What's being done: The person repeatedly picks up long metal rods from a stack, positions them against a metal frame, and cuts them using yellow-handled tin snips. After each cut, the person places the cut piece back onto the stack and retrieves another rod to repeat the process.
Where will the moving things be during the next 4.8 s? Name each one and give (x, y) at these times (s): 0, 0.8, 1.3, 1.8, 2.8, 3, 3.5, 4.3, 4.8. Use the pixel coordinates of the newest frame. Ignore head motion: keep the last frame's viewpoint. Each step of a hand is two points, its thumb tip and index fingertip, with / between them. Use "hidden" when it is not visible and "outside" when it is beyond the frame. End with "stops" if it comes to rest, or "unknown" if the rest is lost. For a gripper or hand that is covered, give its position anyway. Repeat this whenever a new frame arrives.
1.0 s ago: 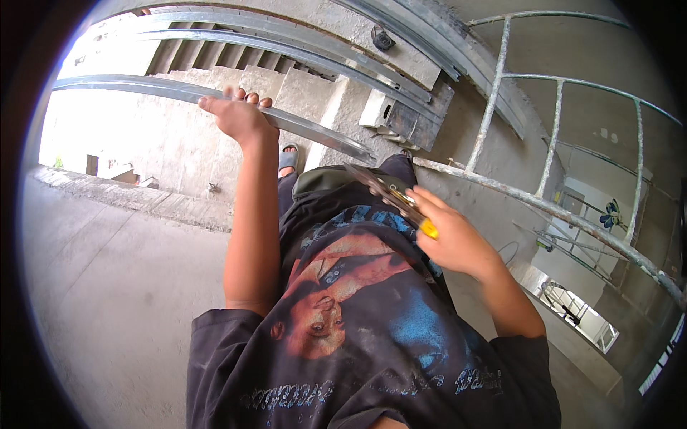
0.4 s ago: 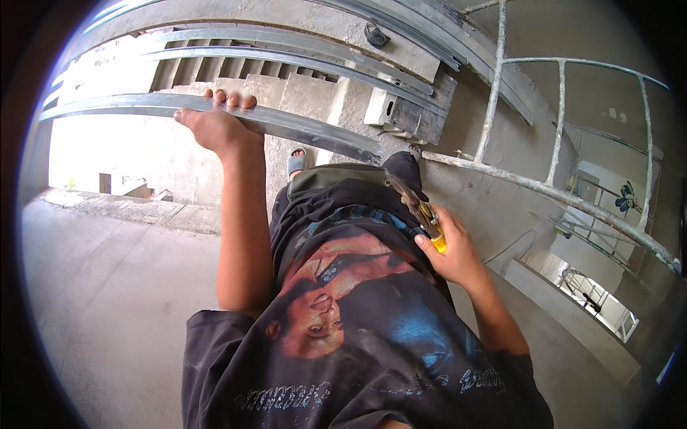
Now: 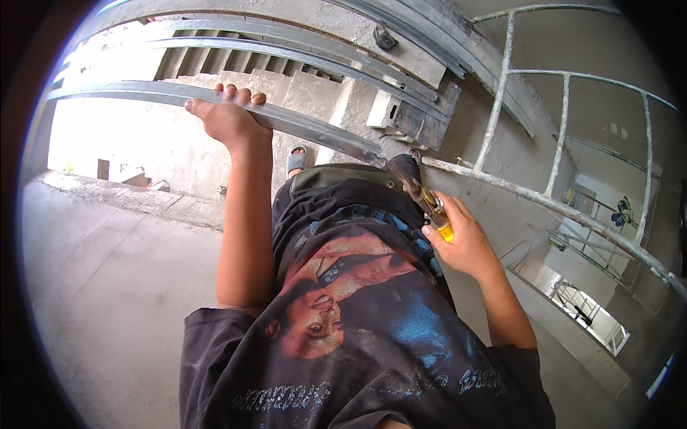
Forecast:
long galvanized metal channel: (215, 100) (221, 98) (223, 102) (220, 98) (221, 99) (222, 99) (223, 101) (237, 99) (232, 99)
yellow-handled tin snips: (427, 201) (438, 201) (433, 200) (420, 203) (422, 200) (422, 199) (419, 199) (419, 185) (421, 182)
left hand: (189, 106)/(223, 90) (195, 104)/(228, 87) (195, 106)/(227, 88) (194, 104)/(227, 85) (195, 104)/(229, 86) (195, 103)/(228, 86) (197, 105)/(229, 89) (284, 90)/(284, 93) (306, 89)/(297, 98)
right hand: (430, 226)/(438, 192) (440, 231)/(450, 197) (436, 227)/(444, 191) (422, 236)/(425, 202) (425, 228)/(428, 191) (424, 224)/(428, 190) (417, 216)/(427, 198) (416, 212)/(430, 200) (416, 210)/(426, 213)

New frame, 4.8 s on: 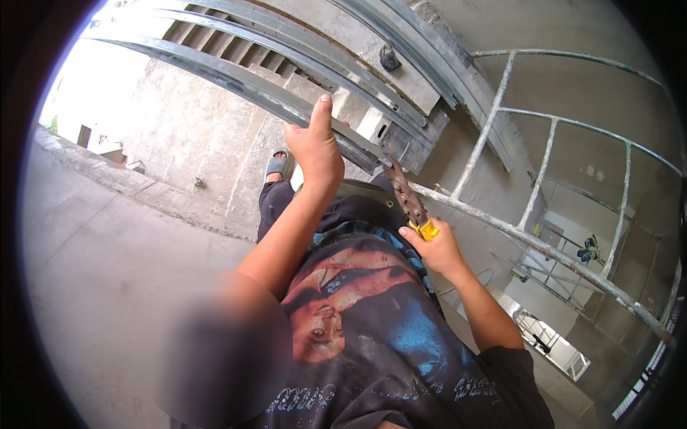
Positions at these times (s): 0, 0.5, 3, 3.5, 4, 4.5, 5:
long galvanized metal channel: (249, 86) (242, 83) (176, 74) (170, 104) (177, 142) (159, 163) (198, 110)
yellow-handled tin snips: (411, 204) (422, 190) (439, 222) (396, 189) (365, 184) (337, 179) (386, 189)
left hand: (326, 94)/(312, 101) (320, 95)/(308, 101) (244, 96)/(253, 91) (230, 116)/(240, 111) (213, 146)/(224, 138) (201, 172)/(211, 158) (201, 127)/(238, 99)
right hand: (404, 230)/(412, 234) (425, 215)/(438, 224) (437, 253)/(432, 239) (416, 208)/(426, 175) (396, 184)/(393, 152) (361, 219)/(351, 191) (408, 226)/(403, 195)

